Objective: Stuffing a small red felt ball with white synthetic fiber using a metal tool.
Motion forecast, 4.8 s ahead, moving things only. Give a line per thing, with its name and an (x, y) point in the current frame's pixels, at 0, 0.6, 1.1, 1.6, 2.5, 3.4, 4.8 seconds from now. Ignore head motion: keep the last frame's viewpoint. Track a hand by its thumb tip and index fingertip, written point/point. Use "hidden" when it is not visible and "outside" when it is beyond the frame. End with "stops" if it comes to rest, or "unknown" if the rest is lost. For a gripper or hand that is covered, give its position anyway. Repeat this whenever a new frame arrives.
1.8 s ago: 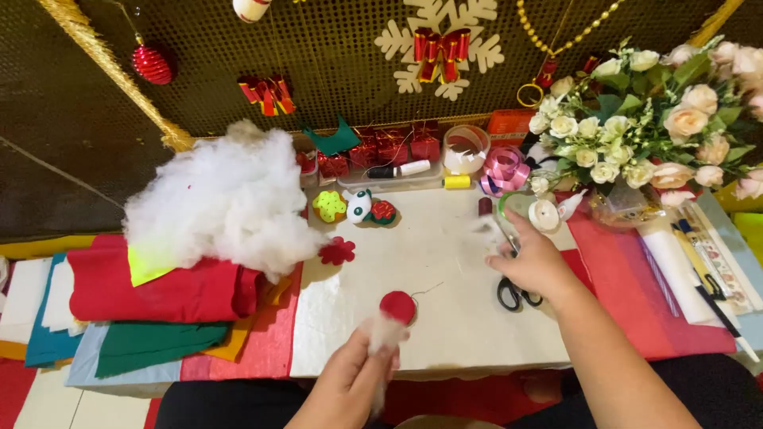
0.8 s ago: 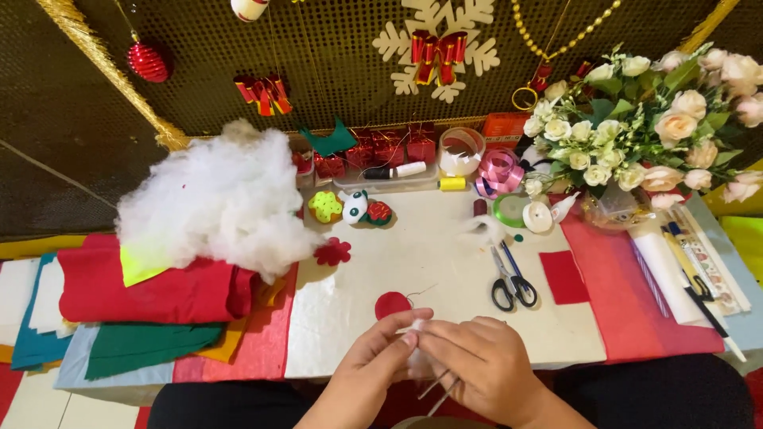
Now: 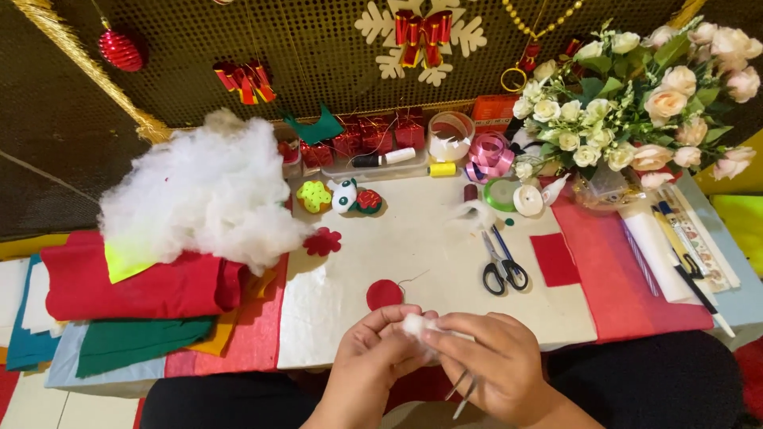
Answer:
small red felt ball: (384, 294) (384, 294) (384, 294) (384, 294) (384, 294) (381, 294) (438, 393)
metal tweezers: (461, 392) (449, 341) (444, 345) (438, 348) (461, 354) (505, 328) (494, 398)
white fiber tuft: (418, 328) (408, 329) (416, 335) (414, 343) (422, 344) (476, 309) outside
left hand: (416, 329)/(421, 313) (403, 327)/(402, 309) (411, 337)/(420, 322) (417, 342)/(410, 329) (419, 350)/(418, 343) (402, 310)/(376, 272) (438, 385)/(448, 354)
right hand: (434, 346)/(426, 333) (448, 351)/(440, 334) (444, 348)/(441, 336) (446, 352)/(445, 340) (452, 360)/(442, 344) (499, 337)/(497, 325) outside/(449, 403)

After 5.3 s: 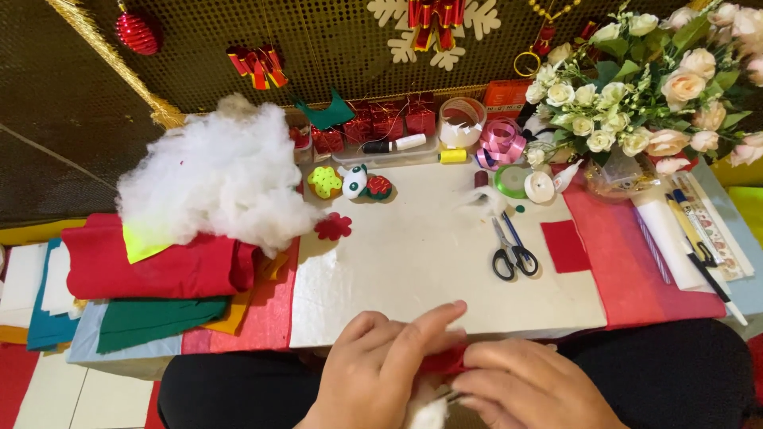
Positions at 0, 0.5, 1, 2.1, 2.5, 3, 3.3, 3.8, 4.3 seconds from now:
small red felt ball: (445, 361) (436, 327) (445, 350) (428, 327) (445, 333) (414, 331) (418, 337) (422, 343) (421, 331)
metal tweezers: (458, 394) (485, 340) hidden hidden hidden (500, 334) (477, 343) (488, 355) (525, 337)
white fiber tuft: (427, 411) (460, 326) (479, 403) (471, 373) (497, 356) (469, 324) (446, 338) (441, 344) (461, 325)
left hand: (450, 349)/(453, 306) (466, 354)/(455, 292) (466, 376)/(469, 327) (439, 317)/(452, 309) (441, 315)/(440, 315) (439, 322)/(423, 318) (434, 317)/(422, 321) (436, 313)/(426, 327) (440, 327)/(448, 312)
right hand: (470, 399)/(460, 385) (484, 352)/(481, 336) (496, 401)/(475, 397) (488, 396)/(435, 366) (504, 385)/(443, 331) (506, 353)/(498, 328) (495, 350)/(484, 335) (495, 380)/(472, 339) (504, 353)/(496, 323)

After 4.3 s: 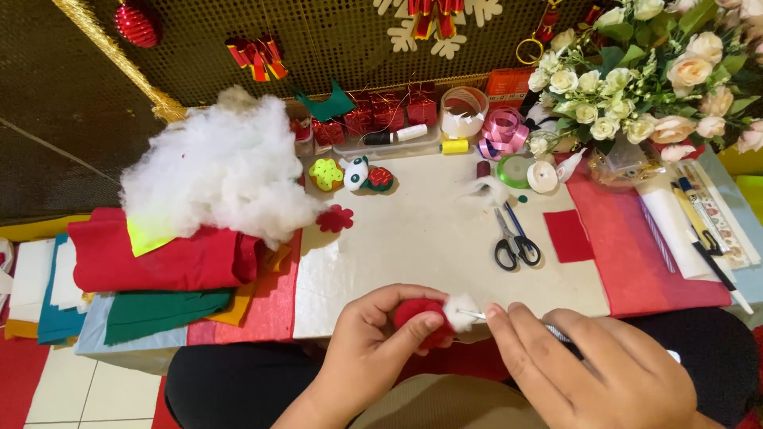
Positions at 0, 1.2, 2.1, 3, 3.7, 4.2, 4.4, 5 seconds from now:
small red felt ball: (421, 319) (428, 318) (437, 332) (443, 335) (431, 328) (406, 303) (389, 299) (392, 274)
metal tweezers: (525, 323) (521, 319) (510, 322) (532, 309) (522, 298) (627, 243) (566, 221) (509, 249)
small white fiber tuft: (489, 191) (489, 191) (489, 191) (489, 191) (489, 191) (489, 191) (489, 191) (454, 264)
left hand: (440, 315)/(448, 301) (445, 324)/(454, 301) (453, 348)/(465, 315) (462, 349)/(471, 315) (434, 307)/(456, 285) (395, 291)/(410, 280) (383, 294)/(395, 265) (406, 267)/(420, 260)
right hand: (503, 339)/(495, 310) (487, 355)/(469, 308) (504, 325)/(505, 309) (527, 306)/(547, 292) (533, 294)/(551, 280) (647, 205)/(666, 188) (532, 221)/(545, 205) (473, 265)/(468, 255)

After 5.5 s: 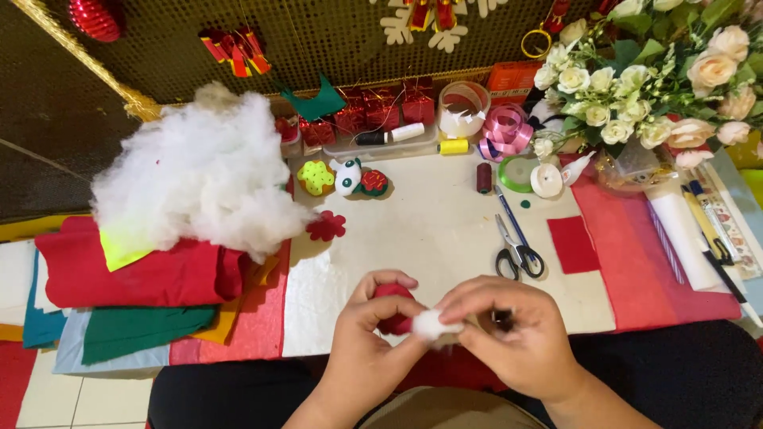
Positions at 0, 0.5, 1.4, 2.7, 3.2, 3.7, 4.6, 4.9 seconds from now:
small red felt ball: (392, 305) (389, 320) (410, 320) (391, 321) (404, 333) (399, 340) (428, 336) (433, 342)
metal tweezers: (501, 317) (516, 356) (511, 340) (487, 335) (535, 335) (510, 354) (538, 346) (507, 353)
small white fiber tuft: (434, 327) (434, 343) (451, 344) (444, 346) (488, 324) (467, 359) (507, 343) (481, 337)
left hand: (440, 327)/(433, 319) (428, 335)/(430, 327) (443, 332)/(449, 335) (435, 337)/(438, 330) (453, 374)/(436, 292) (437, 344)/(410, 324) (429, 343)/(438, 320) (440, 353)/(446, 320)
right hand: (449, 328)/(442, 322) (481, 369)/(452, 337) (459, 354)/(456, 304) (494, 354)/(488, 320) (532, 336)/(522, 323) (523, 359)/(519, 346) (547, 353)/(542, 339) (502, 356)/(489, 349)

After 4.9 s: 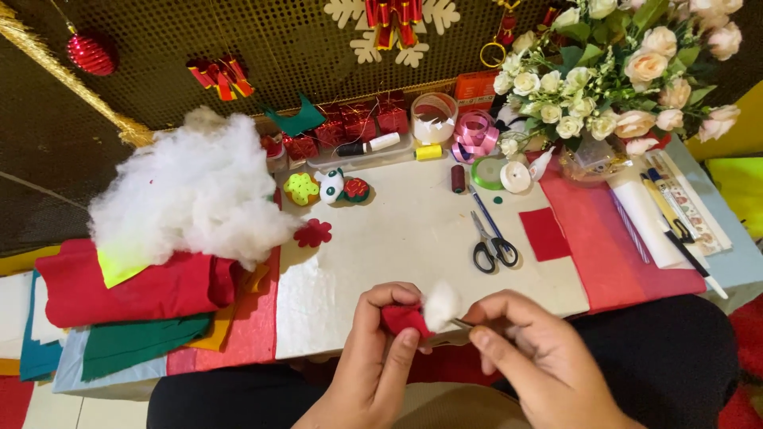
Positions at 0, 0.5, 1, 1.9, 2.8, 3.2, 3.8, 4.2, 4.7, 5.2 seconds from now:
small red felt ball: (405, 321) (404, 322) (409, 320) (415, 335) (413, 327) (424, 336) (425, 335) (429, 345) (429, 338) (414, 320)
metal tweezers: (479, 331) (480, 337) (484, 332) (486, 344) (571, 335) (527, 327) (524, 328) (527, 336) (514, 326) (505, 292)
small white fiber tuft: (441, 306) (438, 312) (446, 310) (452, 334) (442, 321) hidden hidden hidden hidden hidden
left hand: (411, 329)/(417, 301) (407, 327)/(418, 304) (403, 320)/(420, 303) (440, 340)/(438, 322) (426, 331)/(432, 311) (440, 339)/(445, 320) (431, 324)/(445, 315) (435, 334)/(449, 324) (404, 312)/(449, 295) (401, 297)/(409, 288)
right hand: (474, 334)/(463, 330) (472, 336)/(462, 330) (486, 335)/(477, 326) (481, 345)/(469, 334) (603, 329)/(611, 327) (534, 330)/(545, 321) (528, 332)/(538, 320) (527, 334)/(528, 322) (512, 331)/(524, 319) (530, 292)/(527, 279)

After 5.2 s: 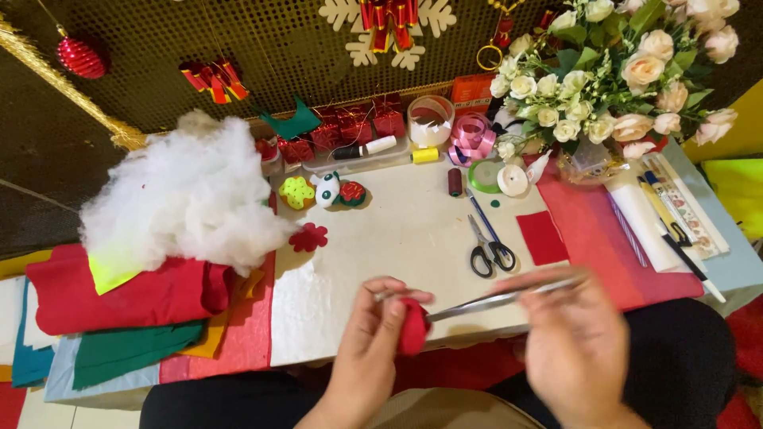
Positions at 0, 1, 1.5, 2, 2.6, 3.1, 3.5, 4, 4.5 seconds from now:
small red felt ball: (411, 325) (361, 245) stops
metal tweezers: (503, 298) (336, 261) (282, 249) (287, 273) (300, 269) (262, 282) (303, 330) (267, 279) (367, 252)
large pile of white fiber: (185, 200) (185, 200) (173, 194) (175, 201) (157, 208) (163, 210) (133, 225) (164, 233) (61, 258)
loose white fiber tuft: hidden hidden hidden hidden (268, 276) (238, 286) (255, 323) (248, 280) (375, 271)
left hand: (398, 302)/(406, 293) (243, 235)/(273, 235) (235, 236)/(284, 220) (246, 242)/(250, 226) (195, 242)/(204, 225) (208, 253)/(197, 259) (144, 260)/(152, 271) (254, 278)/(243, 260) (90, 281)/(86, 251)
right hand: (529, 298)/(526, 284) (407, 272)/(407, 254) (263, 259)/(275, 259) (276, 279)/(295, 286) (280, 283)/(277, 283) (246, 291)/(278, 300) (274, 339)/(283, 345) (242, 290)/(250, 297) (364, 324)/(381, 322)

